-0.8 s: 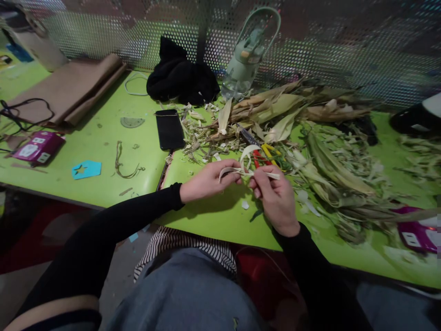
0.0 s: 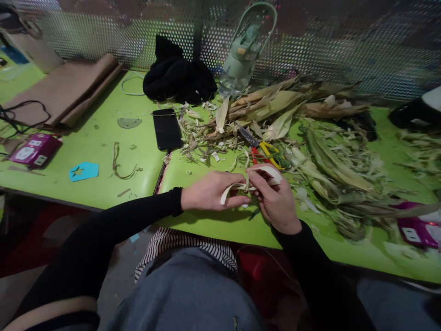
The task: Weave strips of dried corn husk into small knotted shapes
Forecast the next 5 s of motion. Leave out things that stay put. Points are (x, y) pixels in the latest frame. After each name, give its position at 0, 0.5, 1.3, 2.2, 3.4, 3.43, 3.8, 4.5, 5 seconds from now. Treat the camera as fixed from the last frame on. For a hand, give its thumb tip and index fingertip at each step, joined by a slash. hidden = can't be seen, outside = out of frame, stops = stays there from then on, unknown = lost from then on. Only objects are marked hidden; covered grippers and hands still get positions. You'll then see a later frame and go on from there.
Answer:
pale corn husk strip weaving: (247, 184) (244, 180) (253, 180) (249, 172) (238, 173) (238, 174) (239, 184) (246, 172) (245, 172)
left hand: (255, 200)/(241, 195) (244, 164)/(244, 178) (255, 187)/(249, 183) (249, 175)/(247, 181) (242, 171)/(249, 176) (241, 172)/(249, 177) (246, 185)/(246, 192) (245, 175)/(239, 175) (246, 175)/(240, 178)
right hand: (247, 172)/(247, 172) (247, 175)/(246, 172) (260, 170)/(260, 170) (268, 171)/(276, 163) (256, 174)/(253, 176) (254, 174)/(251, 175) (242, 175)/(233, 174) (248, 173)/(245, 171) (244, 175)/(245, 170)

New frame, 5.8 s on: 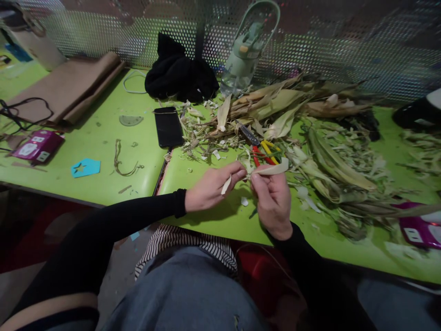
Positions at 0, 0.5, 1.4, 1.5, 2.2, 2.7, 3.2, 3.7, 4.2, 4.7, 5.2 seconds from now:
pale corn husk strip weaving: (249, 174) (249, 176) (244, 176) (243, 172) (243, 170) (235, 158) (241, 172) (237, 163) (238, 164) (237, 175) (246, 178)
left hand: (248, 169)/(241, 183) (251, 180)/(246, 174) (245, 178)/(247, 174) (242, 172)/(244, 170) (244, 174)/(244, 170) (239, 163)/(232, 158) (245, 186)/(238, 182) (242, 163)/(235, 167) (242, 163)/(235, 167) (240, 187)/(239, 187) (244, 186)/(245, 186)
right hand: (252, 174)/(251, 172) (251, 179)/(251, 177) (252, 170)/(260, 166) (254, 170)/(265, 162) (249, 170)/(247, 167) (239, 176)/(240, 173) (242, 174)/(248, 165) (246, 175)/(245, 165) (245, 174)/(243, 177) (240, 180)/(237, 177) (250, 173)/(246, 171)

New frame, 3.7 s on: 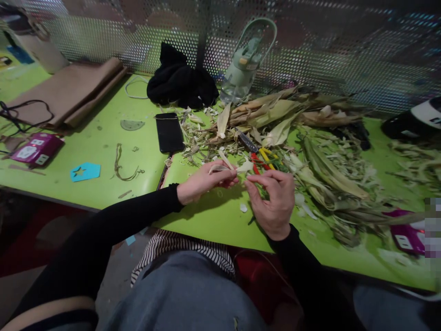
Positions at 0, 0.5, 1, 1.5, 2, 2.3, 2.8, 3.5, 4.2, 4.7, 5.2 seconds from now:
pale corn husk strip weaving: (236, 170) (237, 171) (236, 181) (245, 185) (245, 180) (241, 180) (236, 181) (244, 180) (241, 178) (235, 191) (242, 190)
left hand: (241, 170)/(234, 174) (241, 170)/(234, 174) (240, 193)/(238, 193) (243, 193)/(244, 193) (252, 192)/(247, 186) (245, 190)/(242, 186) (244, 191)/(240, 193) (240, 183)/(240, 188) (244, 180)/(239, 186) (238, 200)/(234, 196) (239, 189)/(238, 195)
right hand: (245, 181)/(244, 172) (244, 181)/(243, 183) (239, 186)/(236, 184) (249, 180)/(245, 178) (249, 180)/(247, 176) (244, 184)/(236, 177) (240, 186)/(234, 181) (247, 181)/(241, 181) (247, 178)/(238, 172) (235, 188)/(231, 185) (242, 184)/(240, 183)

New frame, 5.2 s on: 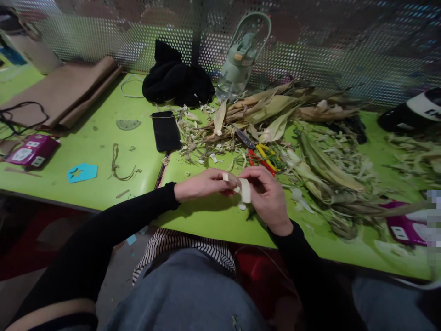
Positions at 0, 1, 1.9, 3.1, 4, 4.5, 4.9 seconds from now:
left hand: (237, 185)/(236, 192) (235, 187)/(239, 184) (238, 188)/(243, 184) (238, 180)/(238, 176) (237, 181)/(239, 182) (238, 178)/(235, 178) (236, 180)/(235, 179)

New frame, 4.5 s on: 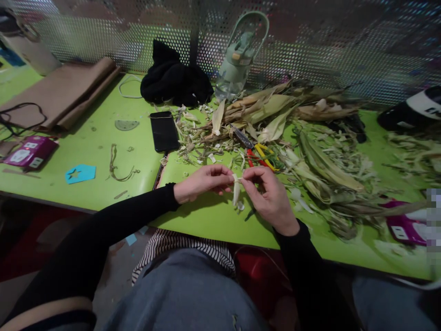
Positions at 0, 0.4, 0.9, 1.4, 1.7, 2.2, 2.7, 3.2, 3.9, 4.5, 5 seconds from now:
pale corn husk strip weaving: (236, 185) (234, 187) (232, 186) (237, 183) (237, 174) (245, 174) (241, 173) (241, 178) (233, 169) (236, 172) (240, 181)
left hand: (236, 177)/(233, 178) (234, 180)/(233, 178) (233, 184)/(232, 179) (236, 180)/(235, 174) (234, 172)/(231, 166) (235, 175)/(234, 168) (237, 185)/(237, 180) (243, 182)/(239, 183) (244, 176)/(236, 177) (241, 177)/(240, 185) (238, 173)/(226, 190)
right hand: (242, 180)/(243, 178) (239, 183)/(239, 180) (237, 184)/(237, 183) (241, 181)/(243, 180) (243, 178)/(252, 173) (235, 178)/(240, 174) (241, 175)/(245, 169) (243, 171)/(240, 174) (236, 181)/(238, 190) (240, 174)/(233, 170) (253, 168)/(238, 168)

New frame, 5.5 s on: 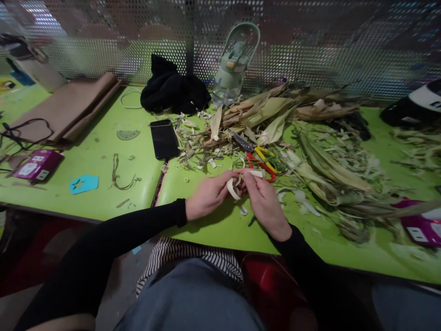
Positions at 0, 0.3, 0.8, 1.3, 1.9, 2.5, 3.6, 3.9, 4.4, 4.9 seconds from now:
pale corn husk strip weaving: (238, 184) (237, 188) (236, 185) (246, 190) (246, 185) (245, 187) (240, 179) (241, 182) (240, 185) (238, 179)
left hand: (237, 181)/(241, 181) (242, 186)/(239, 188) (232, 173)/(234, 182) (246, 179)/(239, 187) (251, 193)/(243, 184) (240, 178)/(247, 183) (247, 185)/(240, 182) (251, 190)/(243, 184) (253, 194)/(239, 189) (235, 176)/(239, 178)
right hand: (243, 171)/(231, 174) (242, 172)/(230, 174) (238, 179)/(229, 174) (258, 174)/(244, 175) (249, 175)/(241, 177) (250, 176)/(248, 176) (241, 178)/(240, 175) (244, 178)/(245, 177) (242, 180)/(241, 182) (240, 175)/(239, 173)

